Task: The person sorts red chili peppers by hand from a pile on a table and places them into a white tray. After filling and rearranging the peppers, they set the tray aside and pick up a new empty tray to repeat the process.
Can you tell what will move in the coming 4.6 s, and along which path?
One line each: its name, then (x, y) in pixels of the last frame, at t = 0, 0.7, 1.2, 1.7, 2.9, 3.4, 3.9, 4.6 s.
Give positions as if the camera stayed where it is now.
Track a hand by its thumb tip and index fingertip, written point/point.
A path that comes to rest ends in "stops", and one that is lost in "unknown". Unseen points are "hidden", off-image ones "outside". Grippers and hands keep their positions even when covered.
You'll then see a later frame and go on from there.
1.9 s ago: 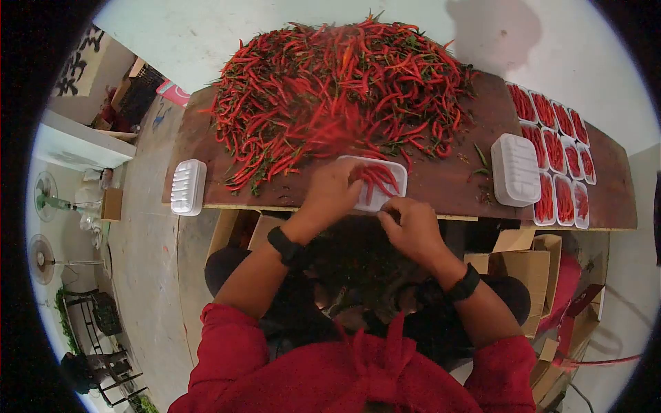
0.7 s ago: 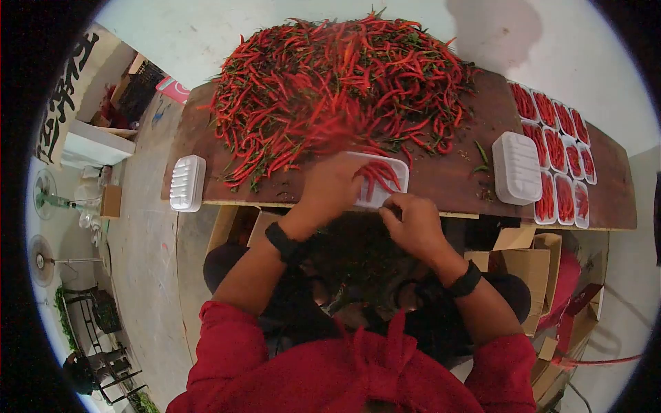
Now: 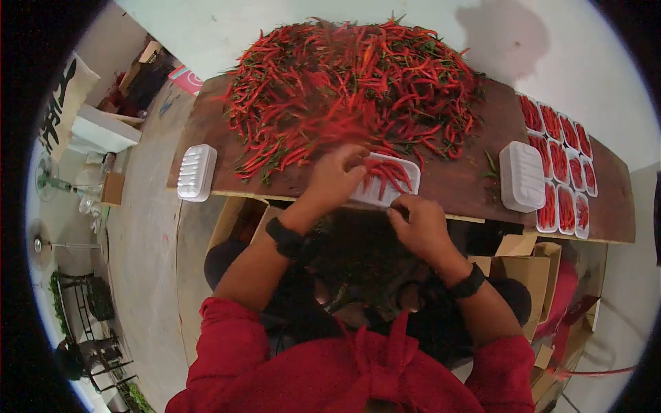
red chili pepper: hidden hidden hidden (349, 208) (370, 200) (380, 173) stops
left hand: (362, 169)/(361, 151) (267, 182)/(267, 174) (307, 156)/(303, 147) (335, 209)/(339, 202) (369, 192)/(368, 186) (367, 174)/(368, 165) (370, 173)/(368, 160) (369, 173)/(379, 161)
right hand: (392, 213)/(396, 208) (361, 222)/(366, 215) (368, 205)/(371, 198) (361, 213)/(363, 204) (372, 210)/(378, 206) (381, 200)/(388, 197) (389, 199)/(395, 195) (389, 199)/(395, 195)

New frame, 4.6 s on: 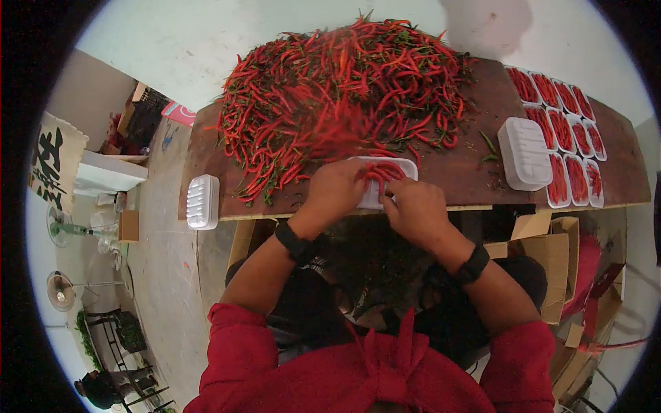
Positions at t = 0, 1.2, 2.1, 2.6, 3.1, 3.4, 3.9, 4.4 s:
long red chili pepper: hidden hidden (379, 202) (378, 205) (373, 209) (402, 193) (384, 206) (384, 179)
left hand: (364, 178)/(372, 164) (325, 151)/(325, 140) (347, 201)/(357, 187) (341, 194)/(347, 184) (345, 192)/(341, 186) (348, 230)/(347, 225) (357, 195)/(361, 186) (360, 179)/(365, 165)
right hand: (387, 201)/(392, 196) (392, 196)/(398, 188) (378, 197)/(379, 199) (379, 202)/(378, 209) (374, 209)/(375, 210) (400, 190)/(400, 190) (384, 199)/(387, 213) (404, 179)/(406, 169)

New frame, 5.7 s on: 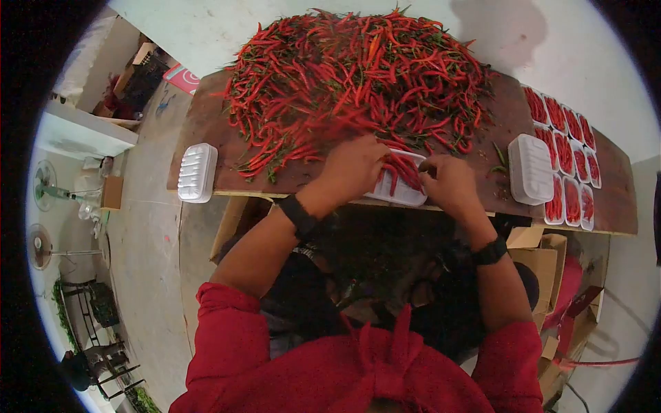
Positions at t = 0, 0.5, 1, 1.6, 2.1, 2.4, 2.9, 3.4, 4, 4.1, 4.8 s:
left hand: (380, 164)/(387, 154) (384, 160)/(392, 150) (387, 159)/(392, 150) (387, 156)/(385, 152) (386, 154)/(383, 152) (388, 158)/(384, 153) (387, 156)/(384, 153) (342, 130)/(341, 124) (311, 158)/(311, 147) (314, 156)/(315, 145) (312, 121)/(310, 120)
right hand: (422, 177)/(426, 171) (414, 182)/(421, 174) (417, 182)/(423, 176) (416, 178)/(422, 172) (429, 168)/(432, 159) (424, 178)/(429, 170) (422, 177)/(427, 170) (430, 170)/(435, 161) (421, 172)/(427, 166) (419, 173)/(426, 168) (401, 180)/(404, 174)

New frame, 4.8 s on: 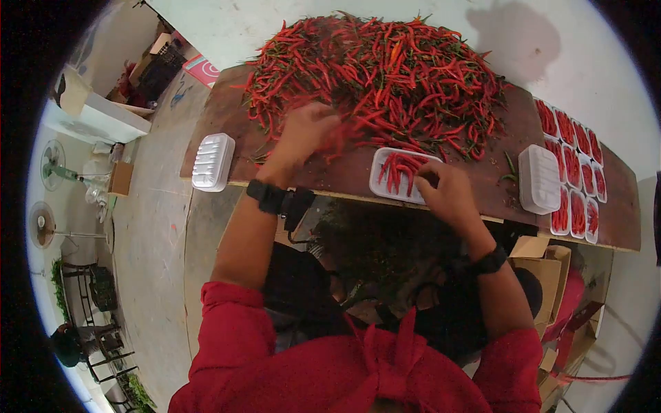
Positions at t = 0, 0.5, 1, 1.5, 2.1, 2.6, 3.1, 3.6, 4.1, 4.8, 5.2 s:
red chili pepper: (340, 136) (398, 189) (420, 185) (410, 195) (405, 168) (403, 164) (401, 164) (404, 166) hidden hidden hidden
left hand: (334, 118)/(332, 117) (394, 170)/(391, 164) (400, 193)/(401, 202) (401, 197)/(400, 188) (392, 168)/(392, 156) (391, 164)/(390, 155) (387, 165)/(389, 160) (367, 146)/(364, 141) (320, 137)/(313, 130) (348, 174)/(348, 165) (383, 214)/(387, 209)
right hand: (417, 181)/(419, 175) (401, 197)/(396, 197) (426, 192)/(424, 184) (418, 201)/(416, 192) (420, 173)/(427, 170) (414, 172)/(421, 166) (411, 170)/(419, 164) (424, 159)/(435, 157) (438, 166)/(447, 165) (416, 188)/(416, 186) (399, 202)/(399, 203)

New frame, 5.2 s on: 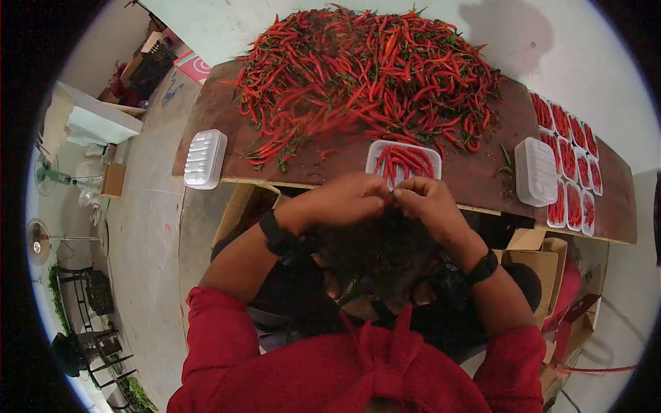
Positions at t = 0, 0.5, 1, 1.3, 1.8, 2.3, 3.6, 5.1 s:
red chili pepper: (391, 196) (393, 200) (393, 200) (397, 199) (375, 173) (386, 168) (390, 166) (378, 163)
left hand: (380, 208)/(384, 202) (384, 210)/(385, 202) (387, 203)/(390, 206) (394, 206)/(396, 207) (379, 157)/(377, 153) (385, 153)/(383, 148) (385, 153)/(387, 144) (328, 129)/(329, 117)
right hand: (396, 195)/(396, 196) (398, 196)/(406, 189) (398, 202)/(398, 194) (402, 198)/(403, 194) (415, 177)/(413, 180) (414, 182)/(414, 182) (412, 179)/(412, 163) (422, 180)/(422, 163)

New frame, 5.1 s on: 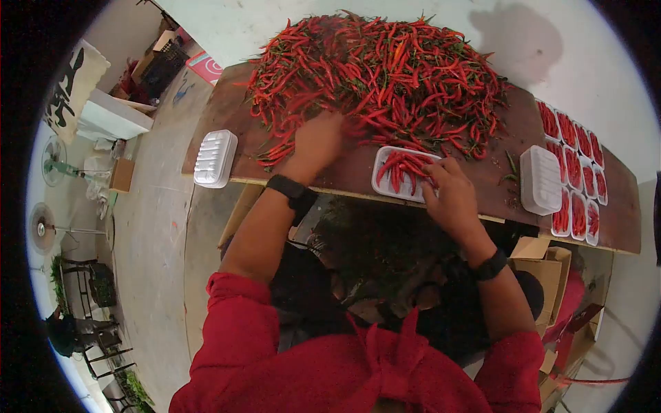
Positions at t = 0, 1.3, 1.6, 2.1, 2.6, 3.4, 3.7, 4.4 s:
left hand: (337, 134)/(338, 122) (396, 164)/(393, 149) (402, 166)/(400, 154) (399, 168)/(398, 156) (395, 163)/(396, 158) (336, 126)/(327, 119) (326, 121)/(319, 114) (388, 209)/(388, 202)
right hand: (428, 186)/(428, 169) (415, 191)/(414, 186) (421, 189)/(422, 182) (422, 189)/(422, 182) (420, 191)/(419, 182) (421, 189)/(420, 180) (424, 186)/(423, 178) (400, 214)/(400, 205)

